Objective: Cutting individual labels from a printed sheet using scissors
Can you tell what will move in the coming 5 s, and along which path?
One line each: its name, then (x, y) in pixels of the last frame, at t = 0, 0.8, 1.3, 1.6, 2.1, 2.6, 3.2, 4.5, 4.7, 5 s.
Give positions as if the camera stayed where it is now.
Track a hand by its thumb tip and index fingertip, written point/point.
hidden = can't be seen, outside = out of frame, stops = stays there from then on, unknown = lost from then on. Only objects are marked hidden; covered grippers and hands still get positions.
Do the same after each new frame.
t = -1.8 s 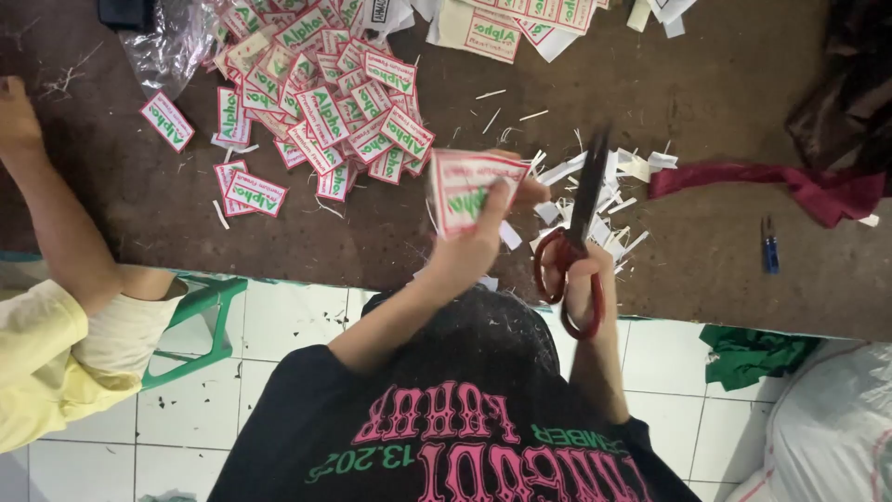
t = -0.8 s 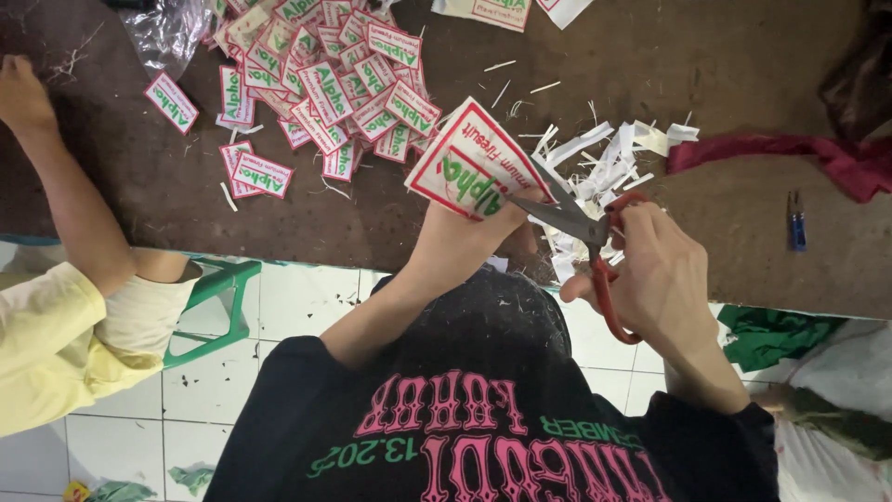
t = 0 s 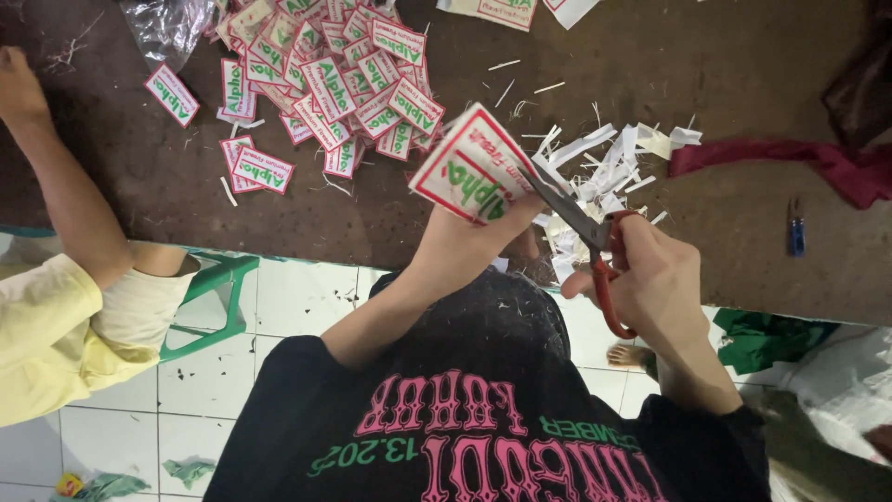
red-handled scissors: (591, 231) (587, 229) (585, 222) (584, 222) (579, 220) (575, 218) (580, 232) (583, 241) (609, 236) (574, 246)
single Alpha label: (474, 167) (489, 168) (497, 172) (507, 183) (507, 184) (515, 195) (501, 180) (533, 224) (516, 205) (523, 211)
left hand: (544, 201)/(539, 224) (526, 188)/(531, 169) (529, 195)/(531, 180) (543, 210)/(547, 195) (522, 174)/(523, 166) (533, 184)/(529, 180) (517, 173)/(517, 179) (551, 209)/(548, 206) (525, 190)/(531, 187) (533, 192)/(536, 181)
right hand: (553, 292)/(614, 255) (553, 290)/(606, 244) (554, 284)/(607, 257) (553, 289)/(605, 248) (540, 260)/(599, 250) (548, 291)/(592, 248) (543, 295)/(600, 246) (569, 302)/(573, 261) (635, 295)/(564, 265) (554, 301)/(562, 258)

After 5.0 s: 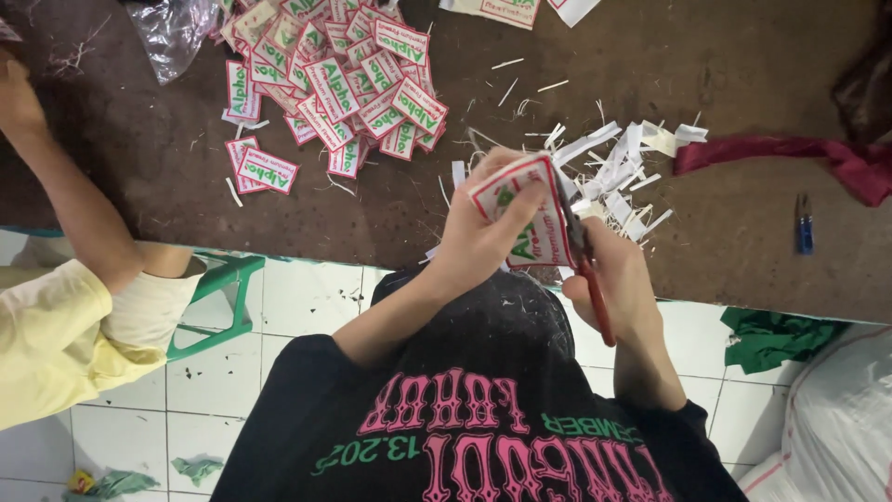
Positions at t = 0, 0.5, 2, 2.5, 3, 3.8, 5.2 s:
red-handled scissors: (578, 244) (581, 230) (541, 243) (555, 249) (567, 246) (554, 234) (555, 232)
single Alpha label: (527, 209) (536, 210) (481, 150) (467, 143) (493, 152) (483, 159) (489, 175)
left hand: (537, 190)/(540, 180) (553, 205)/(553, 193) (493, 145)/(560, 166) (540, 169)/(536, 139) (555, 189)/(539, 153) (539, 191)/(525, 166) (553, 211)/(538, 177)
right hand: (559, 299)/(567, 256) (580, 266)/(559, 270) (529, 271)/(539, 263) (573, 295)/(526, 241) (576, 286)/(542, 233) (558, 279)/(544, 230) (558, 283)/(531, 276)

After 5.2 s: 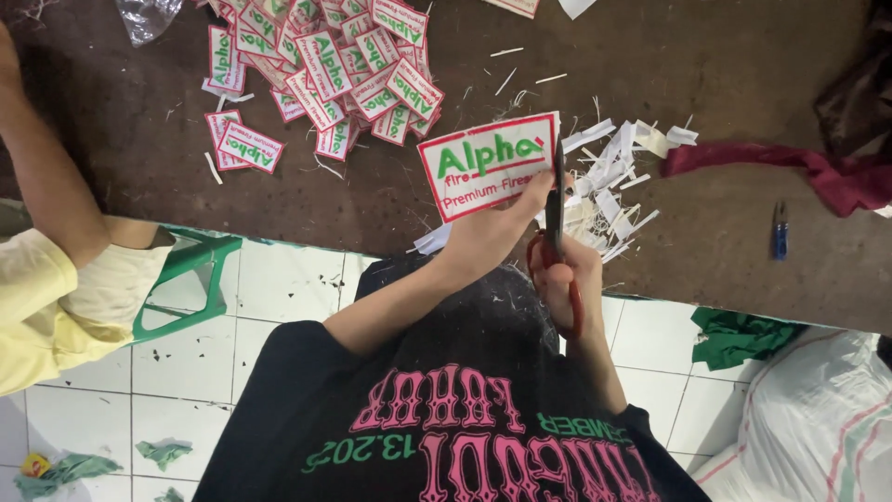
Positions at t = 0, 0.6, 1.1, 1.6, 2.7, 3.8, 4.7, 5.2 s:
red-handled scissors: (555, 227) (555, 224) (560, 225) (562, 226) (576, 222) (563, 235) (584, 239) (588, 235)
single Alpha label: (491, 165) (494, 174) (498, 181) (500, 190) (492, 161) (474, 121) (489, 162) (485, 151)
left hand: (554, 205)/(540, 169) (558, 214)/(546, 179) (557, 222)/(548, 189) (553, 229)/(548, 198) (527, 162)/(533, 124) (493, 122)/(492, 85) (542, 169)/(541, 159) (552, 148)/(546, 156)
right hand: (558, 279)/(526, 270) (554, 275)/(525, 264) (564, 276)/(528, 266) (564, 271)/(533, 275) (601, 257)/(538, 267) (551, 255)/(554, 248) (577, 263)/(561, 245) (578, 283)/(570, 243)

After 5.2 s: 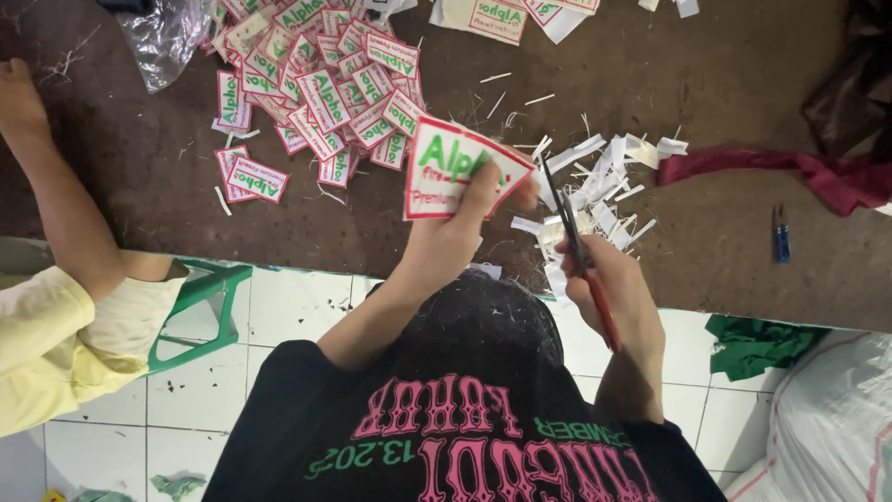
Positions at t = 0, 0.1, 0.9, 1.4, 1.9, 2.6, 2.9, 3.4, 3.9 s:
single Alpha label: (464, 172) (475, 176) (502, 193) (497, 195) (486, 191) (482, 174) (487, 184) (493, 189) (493, 189)
left hand: (524, 165)/(521, 173) (530, 182)/(541, 189) (542, 212)/(539, 241) (538, 216)/(536, 236) (542, 207)/(539, 233) (509, 196)/(507, 185) (520, 210)/(515, 190) (518, 205)/(520, 193) (517, 209)/(517, 202)
right hand: (568, 292)/(561, 254) (561, 299)/(578, 251) (558, 303)/(609, 255) (559, 311)/(604, 257) (552, 301)/(605, 264) (551, 304)/(600, 257) (557, 308)/(596, 253) (553, 305)/(595, 258) (540, 294)/(588, 262)

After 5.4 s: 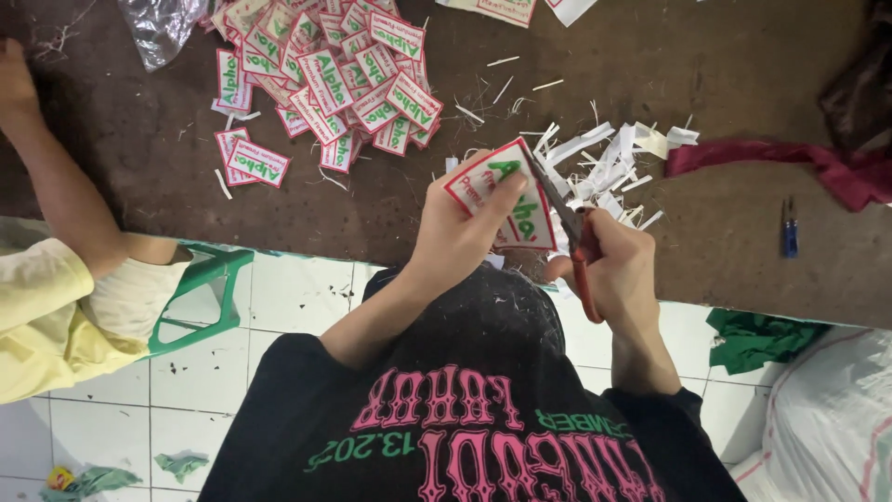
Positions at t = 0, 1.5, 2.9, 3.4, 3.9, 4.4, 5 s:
red-handled scissors: (571, 227) (571, 229) (541, 253) (528, 298) (518, 363) (519, 342) (629, 222)
single Alpha label: (506, 195) (520, 208) (451, 193) (408, 203) stops
printed sheet of Alpha labels: hidden hidden outside outside (466, 32) outside (708, 245)
left hand: (519, 186)/(522, 186) (534, 203)/(533, 200) (455, 188)/(445, 171) (430, 98)/(413, 51) (418, 64)/(425, 14) (521, 47)/(532, 43) (593, 214)/(585, 234)
right hand: (537, 277)/(585, 251) (547, 279)/(569, 248) (515, 253)/(525, 275) (508, 292)/(529, 308) (507, 363)/(523, 372) (504, 336)/(515, 349) (647, 179)/(625, 171)

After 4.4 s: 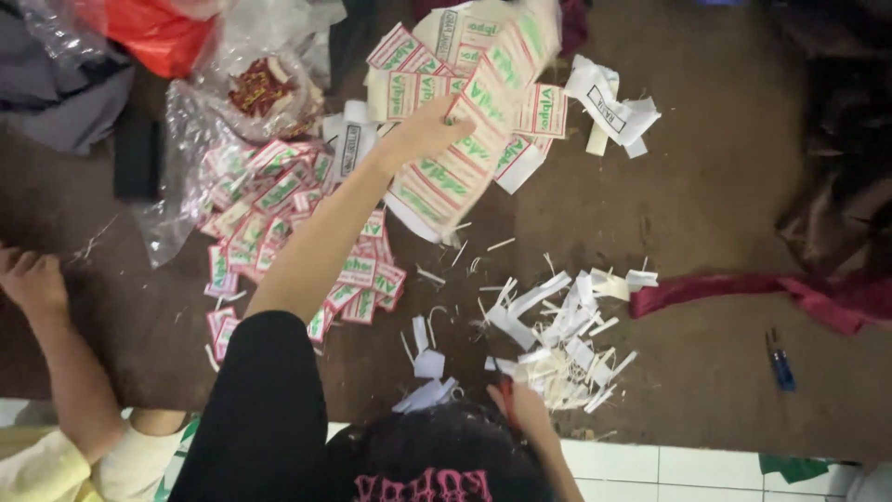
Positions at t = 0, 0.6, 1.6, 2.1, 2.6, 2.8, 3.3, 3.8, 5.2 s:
red-handled scissors: (506, 393) (587, 273) (659, 263) (584, 297) (547, 304) (543, 308) (537, 299) (536, 293) (520, 295)
printed sheet of Alpha labels: (471, 125) (595, 298) (537, 244) (450, 222) (459, 205) (462, 203) (470, 224) (487, 230) (466, 219)
left hand: (475, 126)/(486, 122) (552, 267)/(547, 286) (489, 242)/(491, 227) (486, 209)/(500, 190) (477, 210)/(510, 186) (486, 220)/(516, 198) (517, 234)/(517, 208) (531, 243)/(501, 235) (508, 230)/(488, 225)
right hand: (490, 388)/(502, 401) (596, 233)/(578, 226) (626, 231)/(627, 241) (568, 297)/(566, 274) (533, 329)/(536, 315) (544, 334)/(523, 327) (545, 324)/(512, 325) (544, 317)/(515, 328) (533, 315)/(497, 331)

